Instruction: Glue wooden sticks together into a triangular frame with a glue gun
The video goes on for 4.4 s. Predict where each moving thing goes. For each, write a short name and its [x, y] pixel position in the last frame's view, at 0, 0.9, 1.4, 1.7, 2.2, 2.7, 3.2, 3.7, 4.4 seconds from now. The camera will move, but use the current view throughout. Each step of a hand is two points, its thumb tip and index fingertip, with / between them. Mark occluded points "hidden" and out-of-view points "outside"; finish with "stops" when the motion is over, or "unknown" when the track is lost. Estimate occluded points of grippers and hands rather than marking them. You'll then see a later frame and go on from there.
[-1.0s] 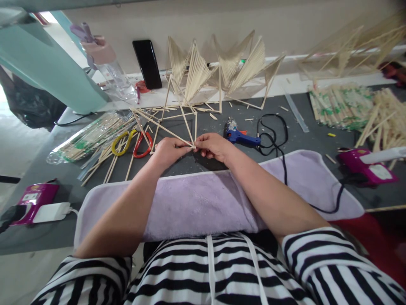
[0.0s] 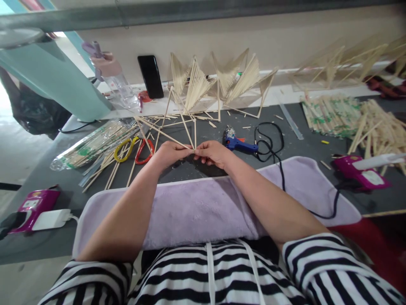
blue hot glue gun: [237, 144] [237, 144] [237, 144] [237, 144] [237, 144] [230, 143] [239, 131] [228, 150] [222, 155]
right hand: [192, 153]/[196, 154] [192, 152]/[196, 153] [193, 152]/[196, 153] [193, 151]/[197, 153] [194, 152]/[197, 154] [231, 139]/[229, 134] [236, 142]/[233, 133] [222, 160]/[227, 160] [216, 161]/[222, 162]

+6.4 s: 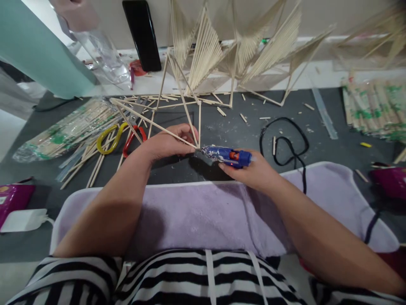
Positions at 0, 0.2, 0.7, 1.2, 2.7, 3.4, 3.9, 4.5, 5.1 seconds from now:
triangular wooden stick frame: [165, 106] [161, 104] [155, 97] [155, 89] [81, 20] [131, 75] [134, 75] [128, 56] [136, 63]
blue hot glue gun: [227, 157] [232, 154] [227, 165] [251, 183] [283, 161] [255, 158] [252, 160] [262, 155] [259, 155]
left hand: [195, 152]/[197, 142] [196, 148]/[195, 139] [194, 141]/[192, 130] [179, 109]/[174, 91] [212, 141]/[205, 124] [208, 144]/[210, 137] [207, 144]/[209, 136] [208, 147]/[208, 142] [206, 151]/[207, 145]
right hand: [220, 165]/[230, 167] [223, 162]/[233, 165] [228, 170]/[223, 163] [251, 175]/[240, 169] [247, 169]/[263, 171] [233, 169]/[247, 166] [231, 170]/[248, 170] [236, 166]/[253, 169] [237, 167]/[254, 168]

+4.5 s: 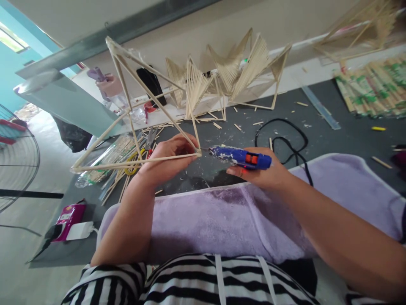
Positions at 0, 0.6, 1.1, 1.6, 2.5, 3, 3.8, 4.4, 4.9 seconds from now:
triangular wooden stick frame: [138, 114] [142, 116] [146, 116] [135, 113] [147, 115] [181, 133] [180, 130] [186, 133] [185, 134]
blue hot glue gun: [241, 158] [239, 158] [237, 161] [235, 157] [241, 160] [255, 137] [242, 145] [251, 150] [251, 150]
left hand: [199, 157]/[199, 154] [198, 161]/[198, 156] [198, 161]/[197, 156] [192, 161]/[189, 147] [193, 161]/[190, 149] [207, 165]/[206, 167] [202, 164]/[205, 160] [202, 164]/[204, 155] [201, 162]/[202, 158]
right hand: [225, 170]/[243, 170] [227, 171]/[244, 169] [225, 173]/[244, 171] [226, 169]/[244, 168] [228, 176]/[238, 171] [236, 148]/[240, 148] [247, 158]/[248, 137] [211, 156]/[206, 154] [210, 156]/[206, 155]

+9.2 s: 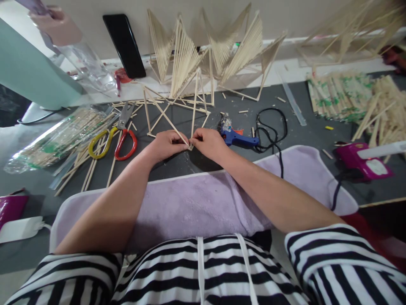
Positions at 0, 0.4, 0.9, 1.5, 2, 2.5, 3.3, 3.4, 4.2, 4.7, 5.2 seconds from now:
triangular wooden stick frame: [177, 110] [177, 110] [177, 110] [177, 110] [178, 110] [177, 110] [176, 110] [177, 110] [176, 114] [169, 108] [169, 105]
right hand: [192, 140]/[192, 143] [191, 140]/[192, 143] [198, 144]/[192, 148] [196, 145]/[192, 148] [195, 144]/[191, 147] [196, 141]/[193, 144] [197, 141]/[194, 144] [196, 141]/[193, 144] [195, 143]/[196, 144] [182, 143]/[187, 145] [183, 143]/[186, 140]

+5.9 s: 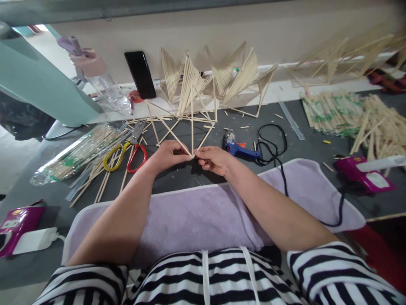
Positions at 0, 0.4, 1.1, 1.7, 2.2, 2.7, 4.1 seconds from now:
triangular wooden stick frame: [182, 125] [182, 124] [182, 130] [181, 131] [181, 132] [180, 131] [176, 134]
left hand: [193, 158]/[189, 156] [191, 160]/[188, 157] [192, 170]/[189, 161] [189, 167]/[186, 161] [191, 169]/[187, 163] [190, 168]/[185, 163] [190, 170]/[186, 168]
right hand: [189, 154]/[195, 155] [190, 155]/[194, 155] [189, 161]/[191, 160] [190, 164]/[190, 161] [193, 166]/[191, 162] [189, 165]/[190, 160] [187, 167]/[189, 162]

